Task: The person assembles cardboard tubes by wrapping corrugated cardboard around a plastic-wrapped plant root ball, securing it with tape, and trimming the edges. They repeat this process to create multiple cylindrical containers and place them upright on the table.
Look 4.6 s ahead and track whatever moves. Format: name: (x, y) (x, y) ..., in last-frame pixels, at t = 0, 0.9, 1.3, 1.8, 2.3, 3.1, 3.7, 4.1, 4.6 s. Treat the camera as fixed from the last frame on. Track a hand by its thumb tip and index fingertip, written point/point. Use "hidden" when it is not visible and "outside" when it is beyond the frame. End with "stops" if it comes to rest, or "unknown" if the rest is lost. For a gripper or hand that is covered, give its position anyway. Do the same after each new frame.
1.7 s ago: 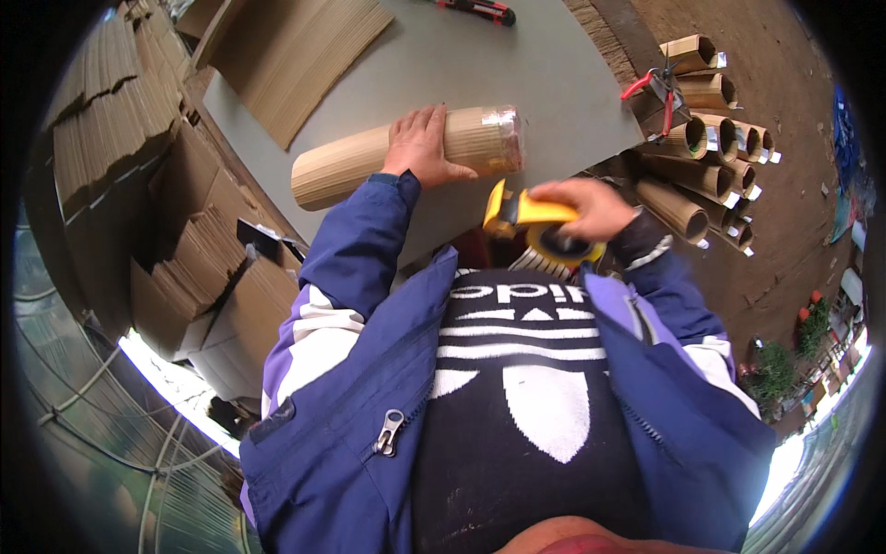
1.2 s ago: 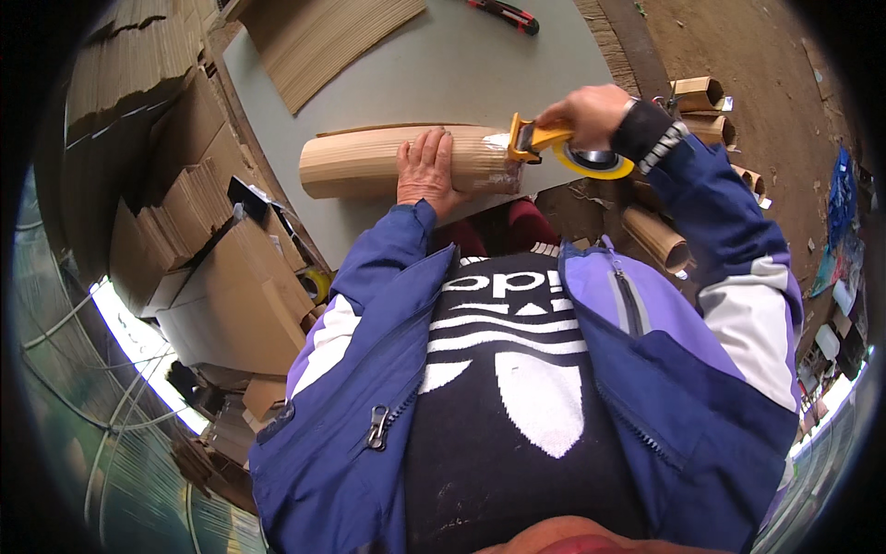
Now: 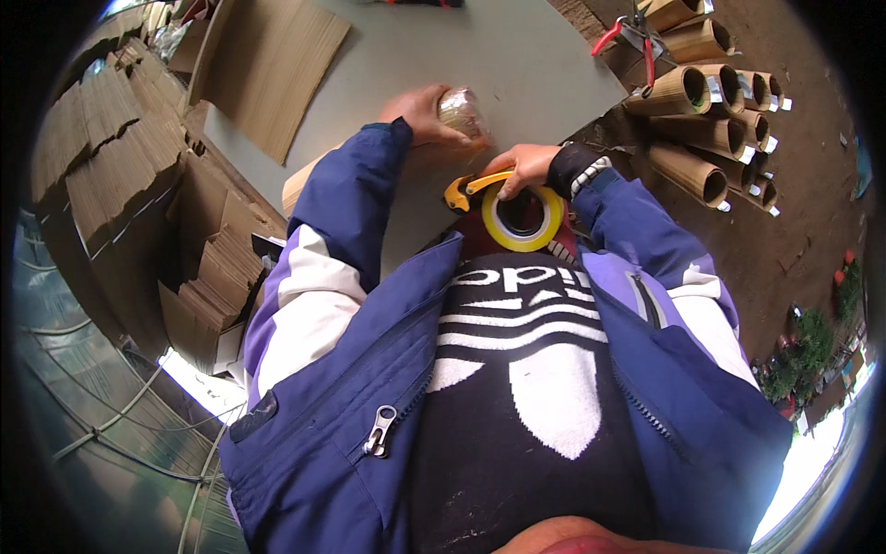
rolled corrugated cardboard tube: (332, 162) (381, 134) (323, 108) (340, 115) (375, 176) (435, 239) (449, 179) (420, 207) (436, 167)
yellow tape dispenser: (515, 209) (560, 200) (557, 147) (583, 133) (589, 92) (482, 123) (523, 165) (495, 155) (574, 167)
left hand: (467, 140)/(452, 93) (359, 184)/(326, 175) (237, 166)/(232, 161) (264, 132)/(227, 131) (282, 126)/(281, 103) (349, 113)/(393, 144) (409, 215)/(419, 226) (398, 308)/(375, 228) (389, 262)/(377, 212)
right hand: (498, 199)/(481, 183) (562, 193)/(555, 158) (566, 140)/(564, 94) (592, 137)/(589, 93) (601, 92)/(586, 27) (557, 136)/(493, 35) (552, 139)/(473, 95) (503, 131)/(432, 98) (611, 162)/(542, 112)

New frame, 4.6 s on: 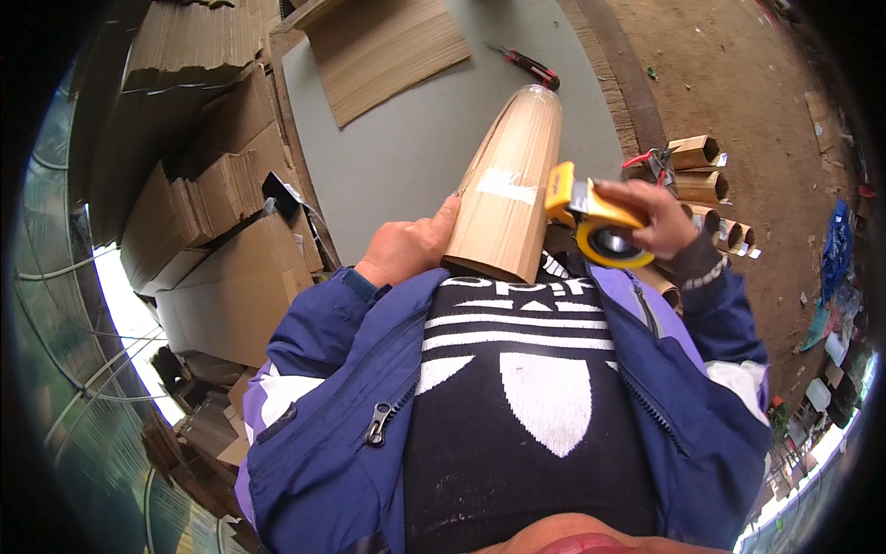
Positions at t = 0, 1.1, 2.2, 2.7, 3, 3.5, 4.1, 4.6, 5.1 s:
rolled corrugated cardboard tube: (508, 187) (459, 172) (426, 144) (433, 150) (448, 143) (450, 174) (514, 175) (534, 228) (520, 231)
yellow tape dispenser: (602, 222) (560, 176) (516, 111) (592, 131) stops
red-handled shears: (651, 163) (651, 163) (651, 163) (651, 163) (648, 157) (633, 188) (627, 260) (632, 286) (621, 283)
left hand: (436, 238)/(448, 196) (432, 235)/(416, 188) (366, 147)/(375, 119) (337, 125)/(346, 83) (361, 155)/(367, 108) (430, 126)/(454, 98) (470, 151)/(503, 135) (517, 220)/(541, 208) (502, 221)/(531, 197)
right hand: (619, 232)/(594, 184) (559, 175)/(524, 137) (524, 115)/(527, 75) (622, 142)/(651, 141) (624, 160)/(661, 158) (635, 207)/(619, 190) (609, 292)/(650, 229) (628, 319)/(657, 274) (618, 301)/(641, 258)

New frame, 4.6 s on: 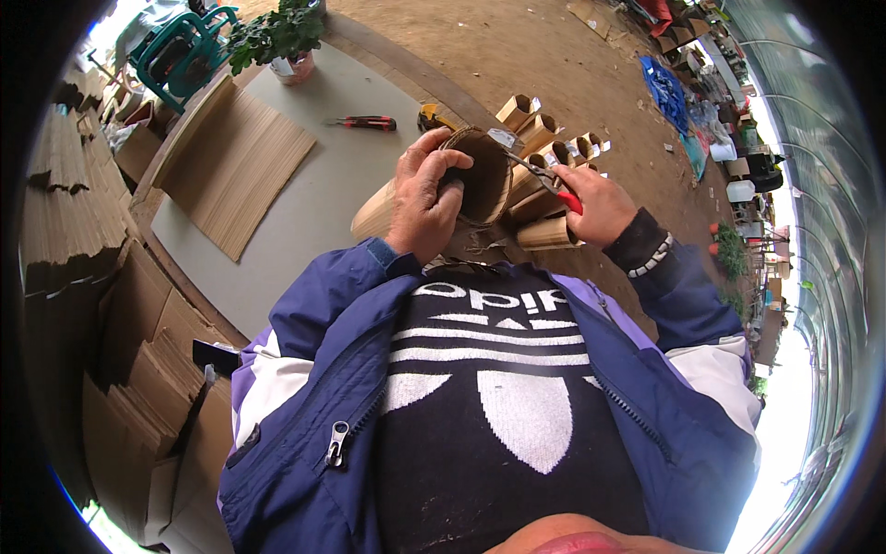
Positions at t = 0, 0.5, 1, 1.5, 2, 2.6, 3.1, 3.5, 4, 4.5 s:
rolled corrugated cardboard tube: (468, 183) (461, 189) (444, 186) (435, 191) (416, 194) (396, 168) (400, 165) (403, 164) (390, 154) (401, 150)
red-handled shears: (550, 183) (542, 187) (519, 171) (508, 161) (492, 159) (482, 138) (479, 140) (478, 132) (477, 116) (475, 117)
left hand: (453, 187)/(464, 165) (444, 194)/(454, 160) (406, 189)/(415, 140) (390, 180)/(400, 136) (377, 165)/(375, 134) (360, 150)/(360, 136) (367, 145)/(371, 131) (372, 136)/(372, 125) (355, 121)/(356, 109) (368, 115)/(369, 104)
right hand: (565, 209)/(557, 167) (549, 206)/(540, 166) (532, 192)/(519, 148) (522, 175)/(501, 134) (510, 170)/(486, 130) (501, 149)/(477, 111) (497, 153)/(473, 115) (490, 137)/(468, 103) stops

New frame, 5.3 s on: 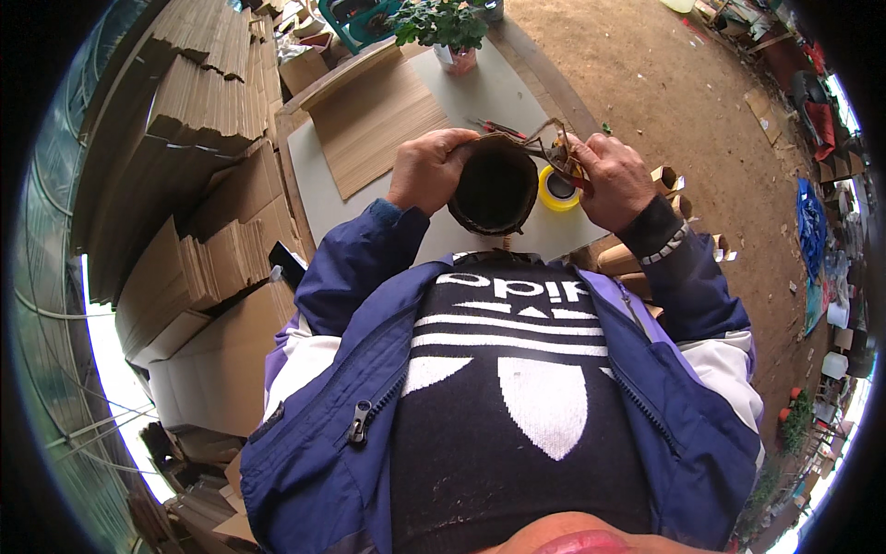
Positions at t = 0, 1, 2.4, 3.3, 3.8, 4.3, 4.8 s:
rolled corrugated cardboard tube: (493, 187) (481, 206) (473, 198) (495, 197) (500, 198) (505, 205) (499, 197)
red-handled shears: (566, 166) (560, 180) (569, 181) (566, 164) (562, 159) (565, 164) (550, 158)
left hand: (469, 147)/(470, 135) (454, 170)/(466, 159) (449, 169)/(454, 158) (467, 174)/(468, 162) (465, 173)/(467, 160) (473, 188)/(476, 165) (463, 180)/(460, 152)
right hand: (585, 174)/(569, 137) (575, 185)/(557, 148) (585, 195)/(561, 151) (586, 178)/(572, 153) (586, 174)/(569, 151) (587, 178)/(560, 150) (562, 171)/(547, 158)

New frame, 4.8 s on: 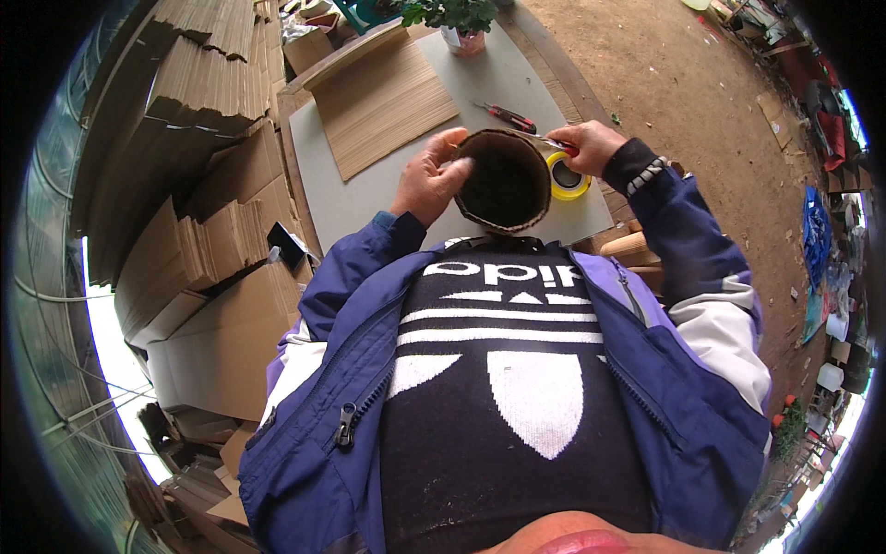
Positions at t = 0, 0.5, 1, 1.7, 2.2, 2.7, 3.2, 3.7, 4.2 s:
rolled corrugated cardboard tube: (503, 181) (473, 154) (460, 145) (509, 163) (535, 189) (519, 197) (513, 189) (511, 184) (510, 180)
red-handled shears: (556, 144) (606, 190) (606, 174) (584, 181) (602, 216) (595, 204) (592, 173) (585, 156) (573, 135)
left hand: (465, 162)/(464, 133) (412, 124)/(414, 105) (399, 125)/(396, 107) (477, 152)/(482, 113) (505, 177)/(514, 133) (486, 184)/(498, 130) (476, 169)/(482, 117) (484, 160)/(483, 106) (472, 165)/(472, 103)
right hand: (569, 158)/(554, 144) (590, 200)/(600, 185) (591, 185)/(602, 166) (586, 213)/(589, 156) (599, 237)/(605, 190) (599, 223)/(589, 177) (603, 187)/(581, 146) (599, 164)/(569, 132) (586, 139)/(550, 115)

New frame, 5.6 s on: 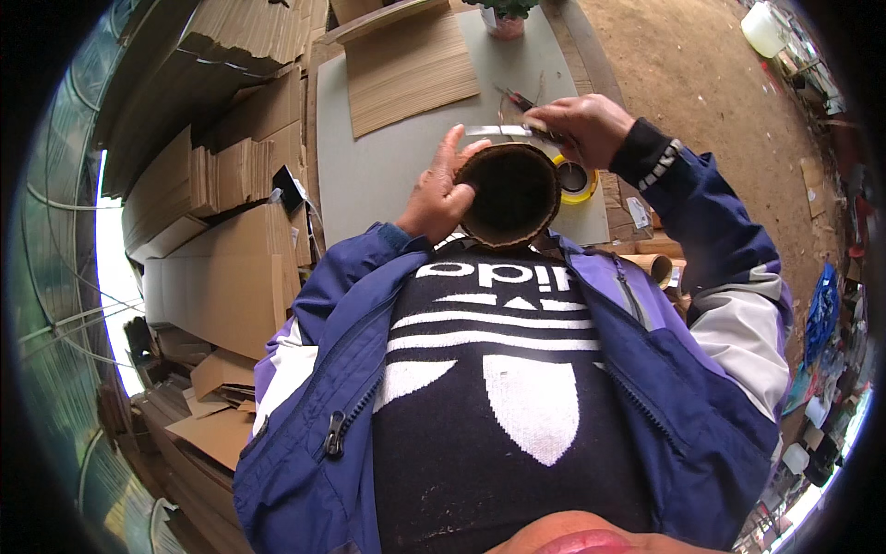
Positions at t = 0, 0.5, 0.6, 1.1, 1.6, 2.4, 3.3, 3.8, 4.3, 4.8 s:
rolled corrugated cardboard tube: (507, 195) (439, 184) (414, 183) (385, 177) (382, 182) (386, 184) (379, 174) (388, 170) (401, 81) (403, 139)
red-handled shears: (544, 134) (563, 159) (564, 162) (552, 171) (620, 212) (628, 199) stops
thin cardboard trimmings: (505, 108) (505, 108) (505, 108) (505, 108) (505, 108) (500, 118) (471, 197) (647, 410) outside hidden
left hand: (463, 187)/(461, 127) (367, 163)/(380, 135) (343, 164)/(353, 137) (321, 152)/(325, 135) (314, 161)/(317, 146) (329, 168)/(337, 153) (334, 150)/(338, 122) (362, 104)/(380, 92) (399, 56)/(413, 49) (395, 69)/(413, 63)
right hand: (556, 137)/(526, 117) (563, 145)/(540, 146) (568, 152)/(543, 151) (567, 165)/(536, 151) (623, 196)/(643, 186) (506, 165)/(520, 157) (494, 225)/(495, 223) (619, 368)/(627, 369) outside (547, 509)/(550, 525)

